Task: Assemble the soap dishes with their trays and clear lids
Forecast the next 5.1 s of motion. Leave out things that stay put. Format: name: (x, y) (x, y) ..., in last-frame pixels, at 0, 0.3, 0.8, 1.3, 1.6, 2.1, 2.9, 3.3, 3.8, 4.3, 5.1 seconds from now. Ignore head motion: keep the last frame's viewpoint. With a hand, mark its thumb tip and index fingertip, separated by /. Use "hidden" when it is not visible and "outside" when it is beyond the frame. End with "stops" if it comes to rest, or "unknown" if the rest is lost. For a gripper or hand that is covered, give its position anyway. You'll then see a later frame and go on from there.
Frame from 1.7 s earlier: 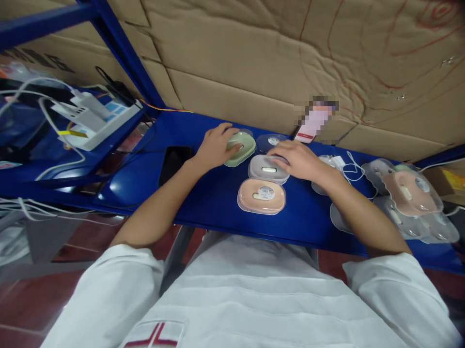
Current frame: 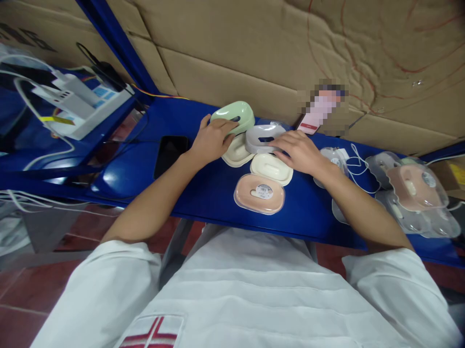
green soap dish shell: (232, 118) (228, 114) (219, 117) (207, 128) stops
grey soap dish shell: (265, 137) (256, 143) stops
peach soap dish shell: (259, 194) (259, 194) (253, 165) (243, 124) (233, 112) (229, 110) (278, 131) stops
clear lid: (261, 192) (261, 192) (262, 164) (256, 114) (269, 118) (271, 121) (277, 129) (277, 129) hidden hidden hidden
cream tray: hidden hidden hidden (244, 125) (227, 124) (221, 117) (241, 124) (241, 124) (233, 124) stops
grey soap dish shell: (331, 162) (331, 162) (331, 162) (331, 162) (331, 162) (331, 162) (331, 162) (324, 166) (264, 145) (204, 90) (256, 103)
clear lid: (332, 159) (332, 159) (332, 159) hidden hidden hidden hidden (325, 163) (272, 134) (263, 114) hidden
left hand: (234, 134)/(240, 126) (228, 132)/(235, 122) (229, 130)/(227, 124) (242, 131)/(231, 96) (229, 113)/(216, 91) (233, 117)/(216, 94) (243, 141)/(234, 117) (245, 134)/(235, 109) (268, 146)/(261, 130) (211, 95)/(190, 83) (223, 107)/(195, 77)
right hand: (274, 151)/(267, 146) (260, 189)/(250, 167) (261, 191)/(248, 146) (252, 128)/(250, 90) (259, 126)/(261, 108) (234, 120)/(227, 112) (295, 147)/(295, 135) (312, 175)/(322, 151) (277, 156)/(276, 130) (254, 118)/(255, 109) (259, 106)/(259, 106)

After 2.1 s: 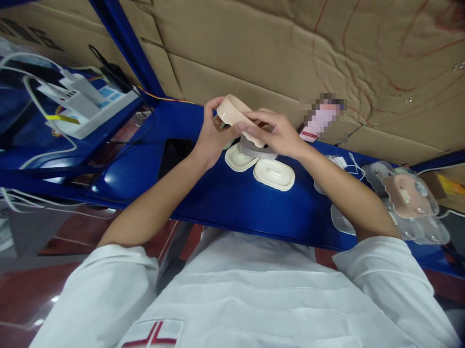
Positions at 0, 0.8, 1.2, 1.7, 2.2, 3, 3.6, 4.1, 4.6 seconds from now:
peach soap dish shell: (240, 118) (291, 139) stops
clear lid: (276, 129) (285, 137) (285, 137) hidden hidden hidden hidden hidden hidden
cream tray: (231, 124) (246, 130) (248, 131) (243, 131) (243, 131) (243, 131) hidden hidden hidden
grey soap dish shell: (331, 170) (331, 170) (325, 173) (275, 153) (216, 98) (262, 111) (279, 119) stops
clear lid: hidden hidden (326, 171) (289, 145) (272, 123) hidden hidden hidden hidden
cream tray: hidden hidden hidden hidden (215, 111) (214, 103) (239, 127) stops
grey soap dish shell: (343, 219) (343, 219) (343, 219) (343, 219) (343, 219) (343, 219) (343, 219) (322, 192) (313, 191)
clear lid: hidden (355, 216) (355, 216) (355, 216) (355, 216) (355, 216) (355, 216) (323, 190) (320, 165)
left hand: (243, 125)/(226, 102) (248, 147)/(239, 123) (251, 140)/(242, 117) (276, 154)/(267, 137) (221, 103)/(201, 90) (232, 115)/(205, 85) (240, 147)/(219, 110) (268, 173)/(279, 158) (269, 188)/(285, 182)
right hand: (244, 128)/(236, 119) (298, 154)/(297, 143) (313, 181)/(322, 159) (285, 163)/(283, 138) (260, 126)/(260, 116) (265, 115)/(264, 114) (353, 245)/(338, 203) (318, 204)/(320, 176) (319, 176)/(319, 158)

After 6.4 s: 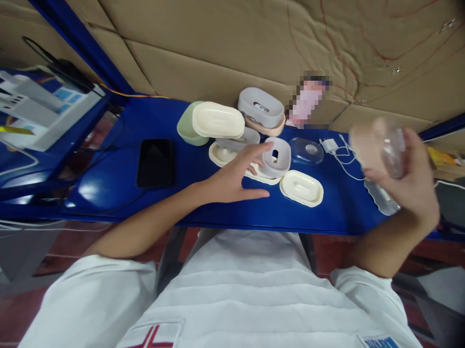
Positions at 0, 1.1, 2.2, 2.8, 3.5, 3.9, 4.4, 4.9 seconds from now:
peach soap dish shell: (372, 148) (246, 136) (302, 139) stops
clear lid: (393, 151) hidden (268, 143) (268, 143) (268, 143) hidden hidden hidden
cream tray: hidden (247, 138) (268, 184) (276, 191) (281, 195) stops
grey soap dish shell: (370, 156) (370, 156) (370, 156) (369, 154) (397, 120) (266, 165) (265, 158) (271, 168)
clear lid: hidden (376, 153) (376, 153) (371, 151) (412, 121) (277, 161) (302, 136) (317, 132)
left hand: (266, 192)/(273, 147) (248, 164)/(230, 107) (259, 190)/(267, 177) (256, 201)/(262, 181) (269, 200)/(274, 156) (271, 199)/(260, 138) (261, 188)/(256, 128) (263, 204)/(265, 139)
right hand: (343, 180)/(376, 131) (278, 172)/(284, 123) (312, 144)/(302, 145) (354, 156)/(377, 150) (373, 133)/(415, 109) (281, 191)/(283, 156) (301, 153)/(307, 131) (277, 198)/(268, 173)

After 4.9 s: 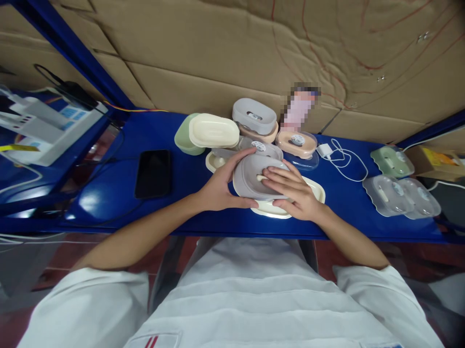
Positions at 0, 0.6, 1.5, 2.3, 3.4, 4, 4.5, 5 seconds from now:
grey soap dish shell: (259, 177) (283, 148) (279, 144) stops
cream tray: (261, 179) (216, 127) (231, 142) (232, 132) hidden hidden hidden (238, 141)
grey soap dish shell: (386, 195) (386, 195) hidden (357, 156) (213, 122) (223, 130) (233, 100) (257, 107)
clear lid: (388, 192) (388, 192) hidden (371, 156) (263, 88) (253, 115) stops
cream tray: hidden hidden hidden hidden (209, 149) (220, 132) hidden (202, 102)
left hand: (257, 211)/(257, 148) (226, 151)/(196, 110) (246, 171)/(237, 138) (232, 152)/(231, 143) (203, 135)/(190, 96) (230, 155)/(201, 103) (222, 146)/(196, 101) (202, 97)/(193, 97)
right hand: (271, 204)/(261, 180) (285, 167)/(279, 155) unknown

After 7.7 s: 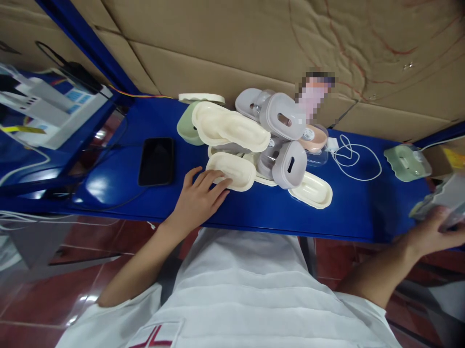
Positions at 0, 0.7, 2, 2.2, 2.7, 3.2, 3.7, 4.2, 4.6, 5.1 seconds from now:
grey soap dish shell: (443, 198) (256, 215) (345, 176) (335, 174) (339, 178) stops
clear lid: (452, 191) (324, 181) (316, 188) (316, 188) (316, 188) (316, 188) (316, 188) hidden hidden hidden
cream tray: hidden (257, 213) (260, 215) (259, 212) (263, 207) (253, 193) (230, 168) (228, 167) hidden hidden
green soap dish shell: (407, 162) (407, 162) (407, 162) (407, 162) (405, 158) (407, 154) (409, 145) (266, 220) (203, 182) (198, 177)
clear lid: (409, 159) (409, 159) (409, 159) (409, 159) (407, 155) (421, 153) (424, 145) (274, 214) (231, 125) (224, 119)
left hand: (225, 188)/(230, 182) (253, 249)/(250, 196) (251, 220)/(259, 210) (252, 218)/(258, 208) (257, 223)/(257, 221) (232, 208)/(243, 203) (217, 183)/(220, 171) (249, 267)/(216, 193) (221, 212)/(170, 167) (215, 204)/(175, 164)
right hand: (430, 212)/(457, 211) (311, 208)/(332, 185) (363, 185)/(351, 180) (362, 177)/(347, 168) (391, 160)/(418, 159) (409, 153)/(430, 153) (405, 147)/(437, 143) (282, 238)/(286, 197) (234, 164)/(236, 121) (208, 175)/(202, 148)

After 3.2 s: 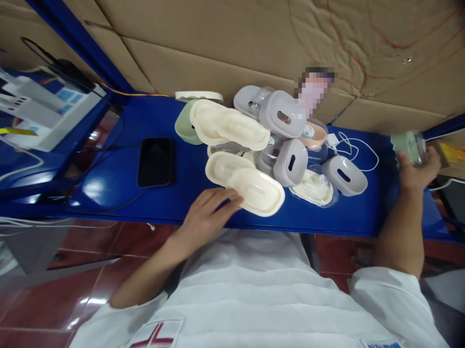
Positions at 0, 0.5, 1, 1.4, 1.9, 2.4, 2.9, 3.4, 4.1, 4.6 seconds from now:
cream tray: (256, 191) (231, 167) (230, 166) hidden hidden hidden hidden hidden hidden hidden
green soap dish shell: (405, 149) (407, 140) (271, 218) (207, 182) (202, 177) (196, 186) (187, 163) (201, 96) (220, 100) (220, 100)
clear lid: (418, 148) (421, 139) (278, 212) (233, 123) (225, 117) (225, 117) (225, 117) (225, 117) hidden hidden
cream tray: hidden hidden hidden (212, 180) (207, 175) (202, 186) (215, 186) (213, 175) (197, 185) (250, 72)
left hand: (235, 207)/(245, 201) (218, 182)/(221, 170) (254, 265)/(220, 193) (224, 211)/(171, 167) (218, 204)/(176, 164) (214, 229)/(168, 168) (214, 210)/(160, 160) (215, 199)/(186, 165) (196, 209)/(181, 180) (191, 196)/(184, 172)
right hand: (407, 148)/(427, 148) (403, 142)/(435, 138) (286, 235)/(289, 195) (237, 163)/(237, 120) (210, 175)/(203, 147) (208, 213)/(194, 197) (200, 166)/(193, 167) (214, 103)/(214, 103) (213, 196)/(207, 187) (257, 74)/(253, 69)

